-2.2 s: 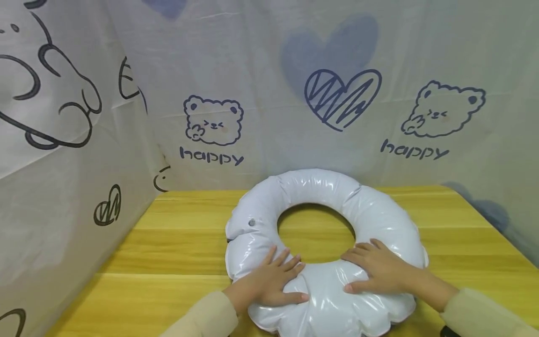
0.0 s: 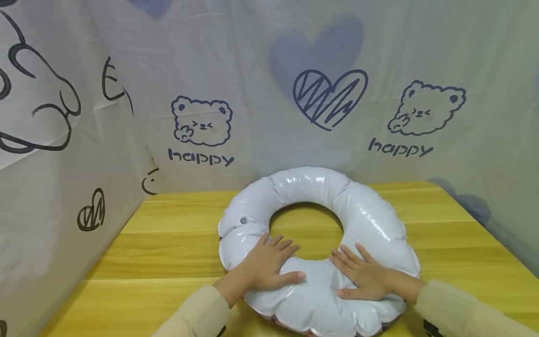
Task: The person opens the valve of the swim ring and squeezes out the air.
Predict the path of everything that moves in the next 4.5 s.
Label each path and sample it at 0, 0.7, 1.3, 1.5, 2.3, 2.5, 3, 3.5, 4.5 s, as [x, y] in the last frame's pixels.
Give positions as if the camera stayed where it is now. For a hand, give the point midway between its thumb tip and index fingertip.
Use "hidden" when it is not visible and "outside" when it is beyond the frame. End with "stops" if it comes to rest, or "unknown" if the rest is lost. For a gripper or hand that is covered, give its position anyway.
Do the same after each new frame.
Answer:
left hand: [298, 255] [302, 252] [321, 267] [320, 268] unknown

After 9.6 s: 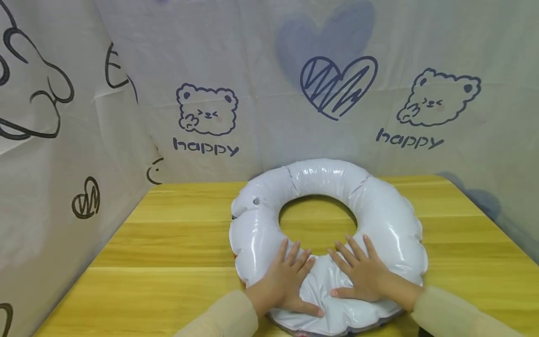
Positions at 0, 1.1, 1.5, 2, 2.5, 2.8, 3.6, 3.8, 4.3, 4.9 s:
right hand: [325, 265] [324, 264] [325, 263] [326, 264] [328, 263] [329, 265] [308, 272] [307, 274] stops

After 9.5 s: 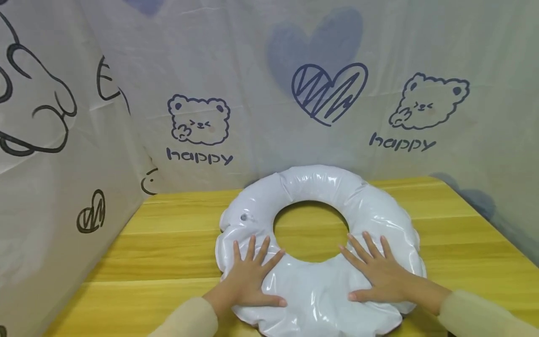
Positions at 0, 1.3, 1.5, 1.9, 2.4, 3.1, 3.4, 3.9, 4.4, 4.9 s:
right hand: [337, 263] [334, 259] [333, 258] [334, 258] [332, 257] [333, 259] [335, 262] [320, 266] [316, 282] [314, 285]

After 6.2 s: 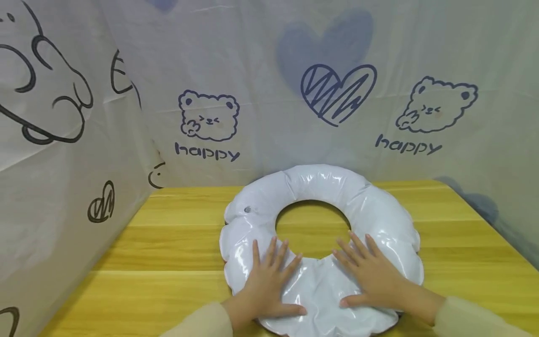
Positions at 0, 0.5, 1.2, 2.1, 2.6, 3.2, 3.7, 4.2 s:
white inflatable swim ring: [321, 252] [322, 252] [321, 250] [320, 243] [320, 248] [306, 249] [287, 253] [283, 253]
right hand: [328, 271] [334, 270] [331, 267] [330, 261] [333, 264] [333, 249] [341, 229] [343, 217]

